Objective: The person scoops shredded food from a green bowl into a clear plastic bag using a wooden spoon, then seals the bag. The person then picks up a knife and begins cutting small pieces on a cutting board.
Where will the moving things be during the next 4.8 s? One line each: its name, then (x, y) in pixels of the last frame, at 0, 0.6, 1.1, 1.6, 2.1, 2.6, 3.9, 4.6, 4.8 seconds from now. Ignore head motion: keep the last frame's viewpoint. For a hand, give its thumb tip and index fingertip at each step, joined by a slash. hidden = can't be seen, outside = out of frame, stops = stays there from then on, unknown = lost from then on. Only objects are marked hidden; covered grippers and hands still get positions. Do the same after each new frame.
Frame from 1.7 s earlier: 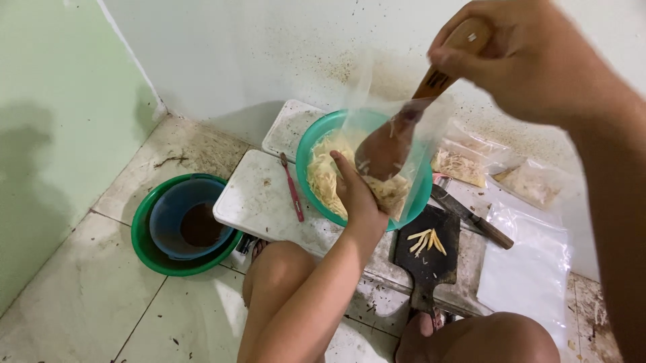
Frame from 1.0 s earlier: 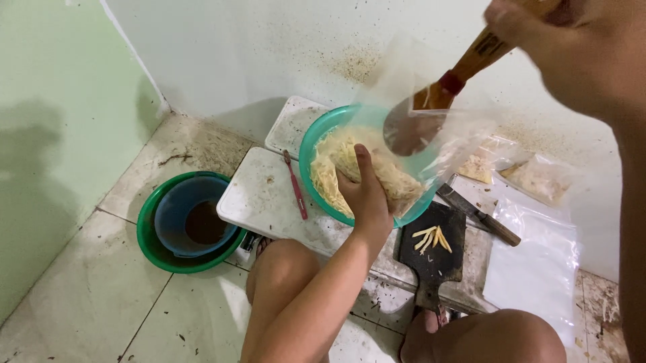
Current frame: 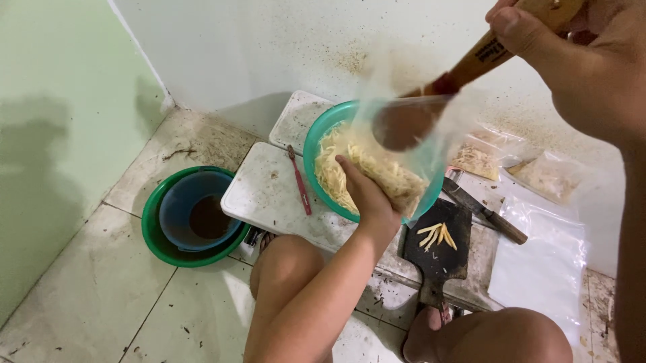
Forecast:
wooden spoon: (456, 77) (457, 98) (465, 104) (551, 82) (432, 156) (408, 157) (420, 184) (428, 187) (429, 184)
clear plastic bag of shredded food: (404, 146) (413, 142) (414, 144) (368, 143) (312, 121) (299, 120) (286, 116) (322, 104) (332, 109)
left hand: (336, 161)/(368, 145) (341, 158)/(365, 149) (337, 160)/(366, 148) (305, 151)/(318, 143) (275, 156)/(299, 141) (275, 154)/(298, 140) (272, 144)/(293, 130) (285, 131)/(307, 123) (290, 134)/(307, 123)
right hand: (506, 13)/(503, 24) (481, 46)/(495, 43) (513, 40)/(519, 43) (578, 141)/(582, 145) (445, 157)/(449, 151) (428, 167)/(419, 163) (441, 179)/(442, 183) (450, 189)/(445, 183) (447, 185)/(446, 180)

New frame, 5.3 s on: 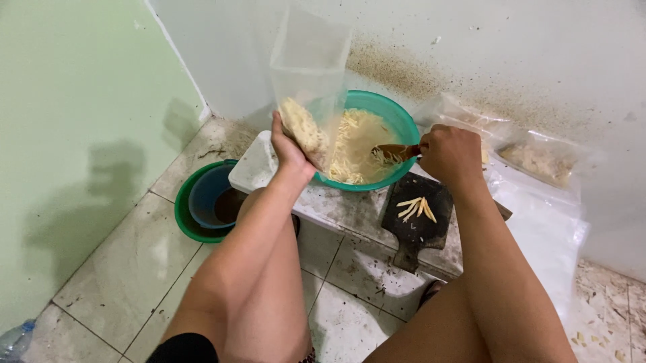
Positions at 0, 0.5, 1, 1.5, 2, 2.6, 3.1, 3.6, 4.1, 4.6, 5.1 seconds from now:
wooden spoon: (410, 151) (399, 163) (394, 164) (399, 161) (403, 158) (387, 161) (387, 160) (408, 145) (408, 147) (423, 135) (417, 137)
clear plastic bag of shredded food: (308, 96) (314, 108) (320, 116) (322, 118) (321, 117) (313, 117) (315, 120) (309, 117) (307, 116) (306, 116) (313, 118)
left hand: (271, 110)/(294, 107) (280, 121)/(303, 119) (279, 123)/(301, 125) (282, 127)/(303, 128) (279, 126)/(301, 128) (267, 124)/(288, 127) (265, 127)/(284, 128) (257, 130)/(277, 132) (254, 131)/(275, 133) (253, 129)/(274, 133) (260, 132)/(282, 133)
right hand: (425, 147)/(426, 150) (411, 158)/(412, 157) (407, 158)/(404, 155) (412, 159)/(409, 154) (418, 157)/(415, 152) (397, 159)/(398, 157) (399, 157)/(398, 155) (422, 147)/(423, 144) (438, 141)/(431, 139) (456, 123)/(456, 123) (442, 116)/(445, 123)

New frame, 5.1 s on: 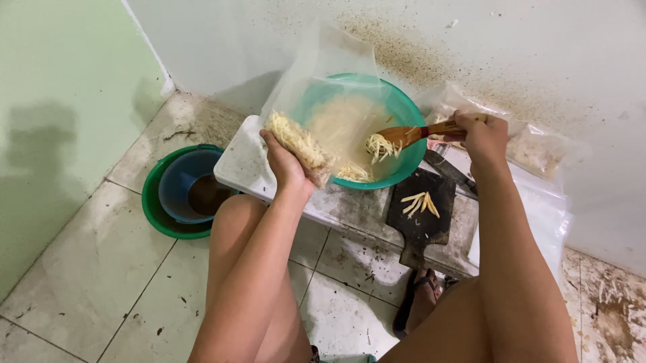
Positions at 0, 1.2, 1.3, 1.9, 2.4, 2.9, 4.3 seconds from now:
wooden spoon: (424, 131) (444, 123) (451, 123) (478, 93) (413, 107) (352, 128) (420, 106)
clear plastic bag of shredded food: (319, 109) (325, 133) (320, 132) (325, 144) (348, 152) (347, 163) (358, 152)
left hand: (261, 125)/(281, 125) (257, 147)/(285, 139) (254, 149)/(282, 141) (256, 152)/(281, 142) (279, 155)/(300, 143) (293, 171)/(320, 150) (301, 167)/(324, 152)
right hand: (453, 111)/(453, 118) (485, 104)/(479, 111) (497, 108)/(490, 113) (532, 92)/(521, 92) (463, 76)/(461, 84) (364, 98)/(370, 112) (479, 70)/(481, 80)

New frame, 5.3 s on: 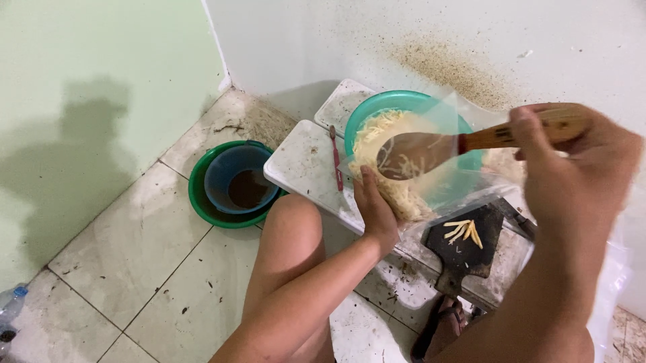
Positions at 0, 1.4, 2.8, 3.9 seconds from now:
wooden spoon: (468, 141) (450, 145) (471, 150) (614, 112)
clear plastic bag of shredded food: (419, 169) (413, 169) (421, 168) (406, 139)
left hand: (363, 171)/(379, 172) (361, 173)/(378, 172) (363, 166)/(384, 167) (386, 149)/(355, 136)
right hand: (527, 112)/(531, 116) (499, 124)/(502, 120) (500, 123)/(522, 107) outside/(634, 134)

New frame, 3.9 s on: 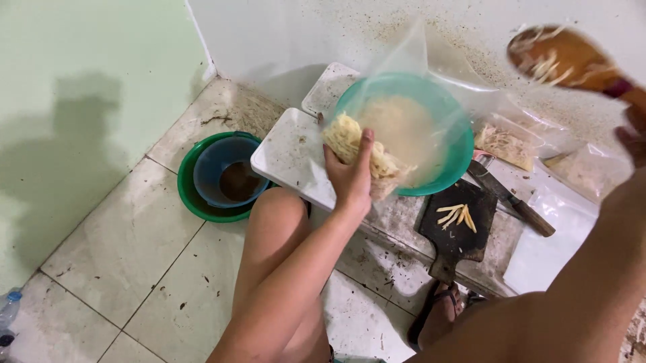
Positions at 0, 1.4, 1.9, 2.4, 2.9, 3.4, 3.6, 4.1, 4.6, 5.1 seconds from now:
wooden spoon: (601, 81) (471, 162) (446, 167) (444, 169) (440, 169) (438, 167) (434, 169) (431, 169) (425, 167) (427, 164)
clear plastic bag of shredded food: (389, 121) (368, 82) (385, 94) (392, 100) (393, 101) (396, 104) (395, 103) (395, 103) (400, 105) (402, 108)
left hand: (368, 132)/(337, 121) (359, 85)/(324, 62) (377, 96)/(341, 65) (385, 103)/(350, 69) (386, 105)/(353, 68) (389, 107)/(358, 69) (389, 106)/(359, 68) (388, 104)/(357, 68) (393, 105)/(362, 70) (392, 108)/(362, 68)
right hand: outside/(621, 103) (510, 172)/(508, 168) (479, 175)/(475, 174) (471, 177)/(467, 177) (464, 179)/(463, 176) (458, 172)/(461, 176) (451, 176)/(456, 174) (445, 179)/(449, 176) (439, 178)/(446, 175) (443, 174)/(447, 171)

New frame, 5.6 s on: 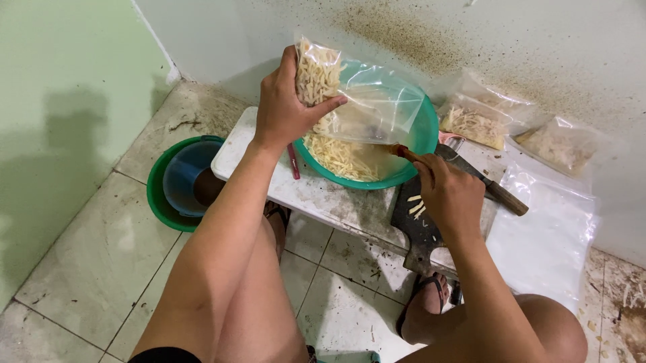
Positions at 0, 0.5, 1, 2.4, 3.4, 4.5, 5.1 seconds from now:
wooden spoon: (402, 151) (401, 152) (400, 153) (411, 153) stops
clear plastic bag of shredded food: (355, 94) (361, 97) stops
left hand: (346, 97)/(308, 57) (352, 99)/(310, 53) (351, 97)/(311, 55) (360, 103)/(320, 53) stops
right hand: (421, 161)/(426, 158) (421, 160)/(425, 158) (419, 164)/(424, 160) (430, 162)/(432, 159) (438, 159)/(440, 159) (433, 162)/(438, 160) (433, 162)/(438, 161)

